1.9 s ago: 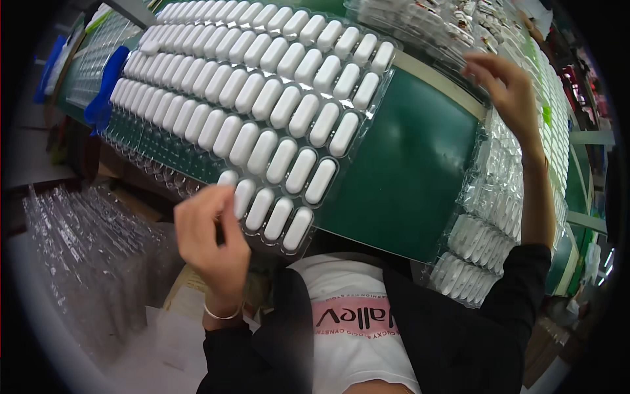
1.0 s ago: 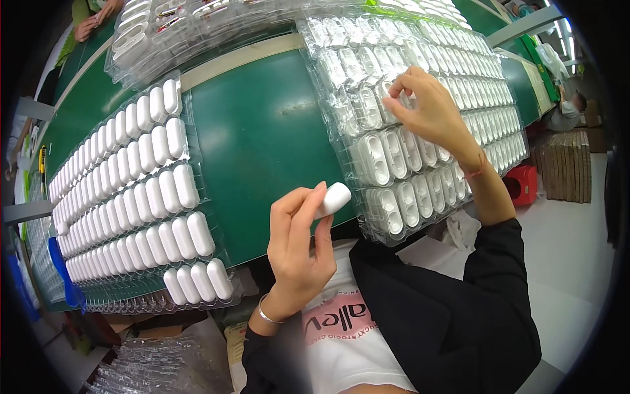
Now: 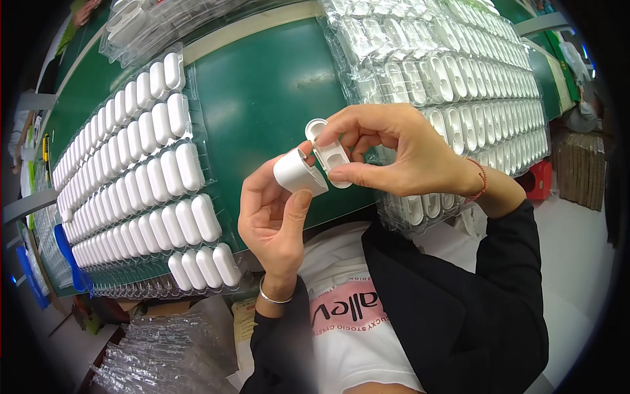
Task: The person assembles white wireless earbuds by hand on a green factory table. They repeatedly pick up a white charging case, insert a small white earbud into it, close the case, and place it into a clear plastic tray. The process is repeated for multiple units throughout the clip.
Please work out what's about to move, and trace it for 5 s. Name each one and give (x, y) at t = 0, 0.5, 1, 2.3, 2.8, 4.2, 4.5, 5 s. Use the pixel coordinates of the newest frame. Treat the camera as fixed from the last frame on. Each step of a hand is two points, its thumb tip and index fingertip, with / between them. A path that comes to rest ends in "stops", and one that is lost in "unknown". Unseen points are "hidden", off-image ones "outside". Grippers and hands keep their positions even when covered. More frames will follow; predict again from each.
white earbud case body: (299, 173) (304, 175) (294, 174) (312, 194) (311, 157) hidden hidden hidden
white earbud case body: (180, 272) (180, 272) (180, 272) (180, 272) (180, 272) (180, 272) (156, 281) (322, 214)
white oval case lid: (329, 153) (334, 154) (330, 153) (329, 168) (318, 129) hidden hidden hidden
left hand: (303, 188)/(278, 155) (310, 192)/(285, 159) (293, 190)/(275, 156) (305, 215)/(294, 164) (315, 174)/(292, 147) (173, 282)/(157, 274) (168, 286)/(141, 288) (331, 219)/(309, 201)
right hand: (339, 174)/(320, 148) (341, 173)/(328, 147) (339, 169)/(325, 145) (345, 172)/(336, 170) (348, 168)/(327, 148) outside (401, 16)/(388, 8) (438, 81)/(445, 79)

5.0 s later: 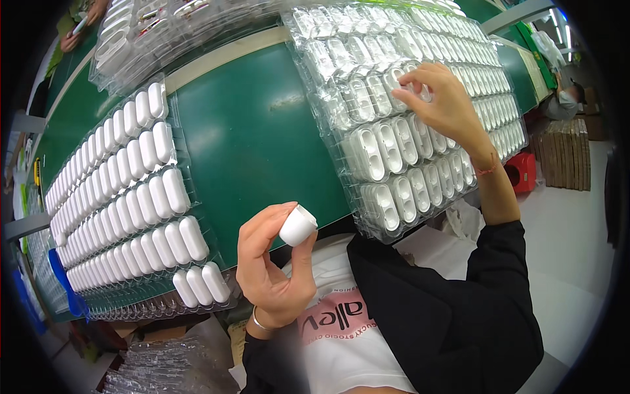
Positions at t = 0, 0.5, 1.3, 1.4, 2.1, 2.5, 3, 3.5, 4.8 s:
white earbud case body: (297, 226) (300, 188) (289, 202) (288, 202) (291, 209) (294, 209) (294, 207) (293, 205) (300, 197)
white oval case lid: (414, 87) (336, 128) (311, 171) (311, 171) (310, 177) (312, 178) (315, 181) (316, 182) (310, 173)
left hand: (307, 229)/(283, 214) (306, 204)/(284, 175) (297, 217)/(268, 184) (297, 217)/(268, 184) (303, 223)/(272, 190) (305, 224)/(274, 192) (305, 220)/(277, 191) (301, 220)/(274, 186) (305, 208)/(285, 182)
right hand: (402, 89)/(410, 87) (345, 130)/(337, 120) (321, 191)/(309, 168) (322, 191)/(310, 170) (320, 199)/(311, 174) (322, 197)/(312, 177) (325, 199)/(316, 183) (325, 199)/(318, 183) (319, 183)/(317, 181)

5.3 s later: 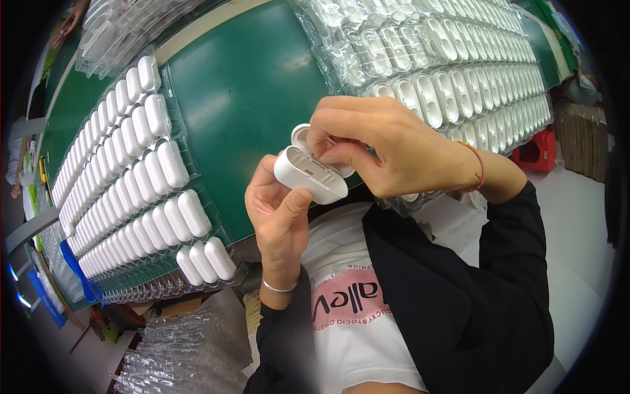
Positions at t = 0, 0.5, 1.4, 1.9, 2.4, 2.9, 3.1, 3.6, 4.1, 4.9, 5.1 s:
white earbud case body: (309, 176) (274, 138) outside hidden hidden hidden hidden hidden hidden hidden hidden
white earbud case body: (189, 267) (189, 267) (189, 267) (189, 267) (184, 270) (319, 183) (315, 181) (276, 159) (291, 161) (280, 160) (285, 159)
white oval case lid: (320, 149) (275, 107) hidden hidden hidden hidden hidden hidden hidden hidden hidden
white oval case lid: (441, 40) (441, 40) (441, 40) (441, 40) (441, 40) (441, 40) (456, 33) (314, 117) (311, 122) stops
left hand: (301, 194)/(290, 144) (287, 154)/(259, 139) (306, 156)/(304, 146) (195, 256)/(186, 254) (194, 275)/(171, 267) (327, 195)/(299, 170) (329, 196)/(301, 165) (286, 173)/(263, 143) (302, 175)/(273, 148) (282, 175)/(260, 143) (275, 172)/(259, 139)
right hand: (329, 156)/(326, 148) (311, 154)/(298, 139) outside outside (344, 4)/outside (436, 32)/(449, 35) (436, 29)/(443, 29) (332, 140)/(313, 111) (328, 146)/(308, 116) (325, 140)/(310, 117) (325, 136)/(307, 118)

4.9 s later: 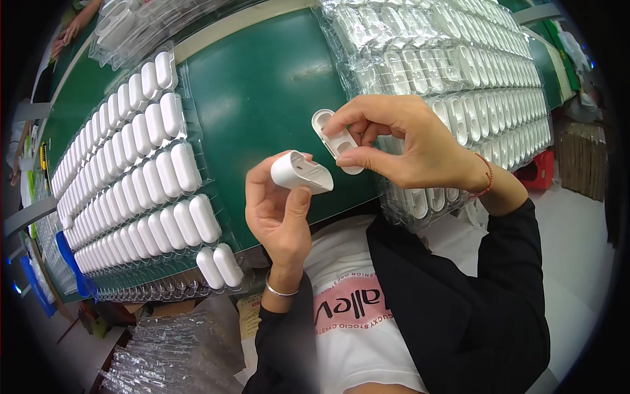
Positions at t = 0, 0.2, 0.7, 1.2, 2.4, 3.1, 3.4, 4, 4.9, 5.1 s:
white earbud case body: (301, 172) (305, 172) (319, 170) (330, 169) (267, 80) outside hidden hidden hidden hidden
white earbud case body: (210, 268) (210, 268) (210, 268) (210, 268) (210, 268) (210, 268) (210, 268) (200, 273) (314, 158) (302, 164)
white oval case lid: (338, 142) (337, 143) (335, 147) (340, 143) (266, 51) outside hidden hidden hidden hidden
white oval case lid: (469, 66) (469, 66) (469, 66) (469, 66) hidden hidden hidden hidden (391, 76) (353, 126)
left hand: (303, 187)/(281, 153) (295, 183)/(279, 149) (313, 182)/(296, 146) (335, 182)/(307, 150) (296, 165)/(286, 148) (324, 166)/(329, 154) (278, 247)/(277, 231) (212, 280)/(183, 275) (321, 175)/(291, 134) (315, 179)/(284, 144)
right hand: (347, 157)/(335, 133) (348, 152)/(332, 133) (343, 158)/(331, 144) (348, 156)/(348, 150) (312, 78)/(294, 65) outside outside (385, 3)/outside (385, 90)/(386, 78) (351, 143)/(346, 120)

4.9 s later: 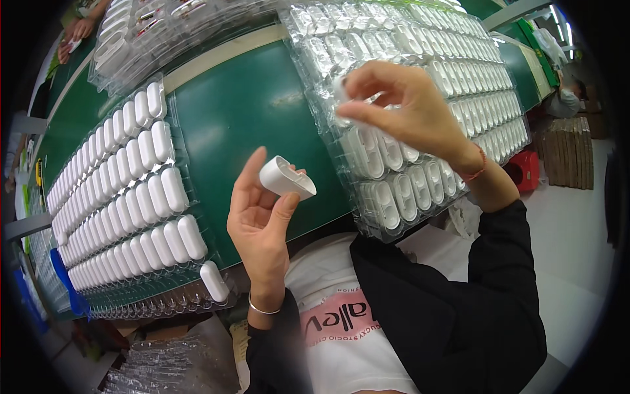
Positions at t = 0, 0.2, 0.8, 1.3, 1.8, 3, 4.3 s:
white earbud case body: (286, 178) (275, 183) (275, 193) (281, 194) (277, 197) (294, 193) (257, 180)
white oval case lid: (346, 98) (312, 145) (301, 166) (301, 165) (299, 164) (295, 167) (246, 150)
left hand: (293, 193)/(266, 158) (287, 196)/(260, 167) (286, 207)/(255, 177) (292, 209)/(258, 178) (287, 212)/(256, 181) (298, 207)/(272, 174) (268, 193)/(243, 181)
right hand: (347, 112)/(347, 101) (317, 162)/(311, 142) (319, 191)/(293, 164) (319, 186)/(297, 164) (319, 183)/(299, 163) (311, 178)/(296, 169) (293, 192)/(276, 177)

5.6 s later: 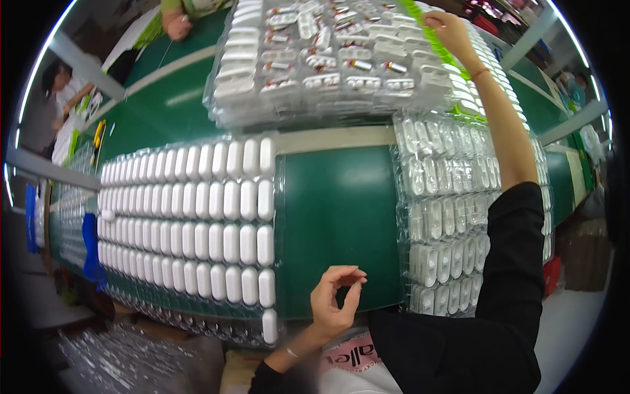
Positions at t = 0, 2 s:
white earbud case body: (270, 326) (351, 280)
right hand: (428, 20)/(425, 16) (402, 266)/(395, 238)

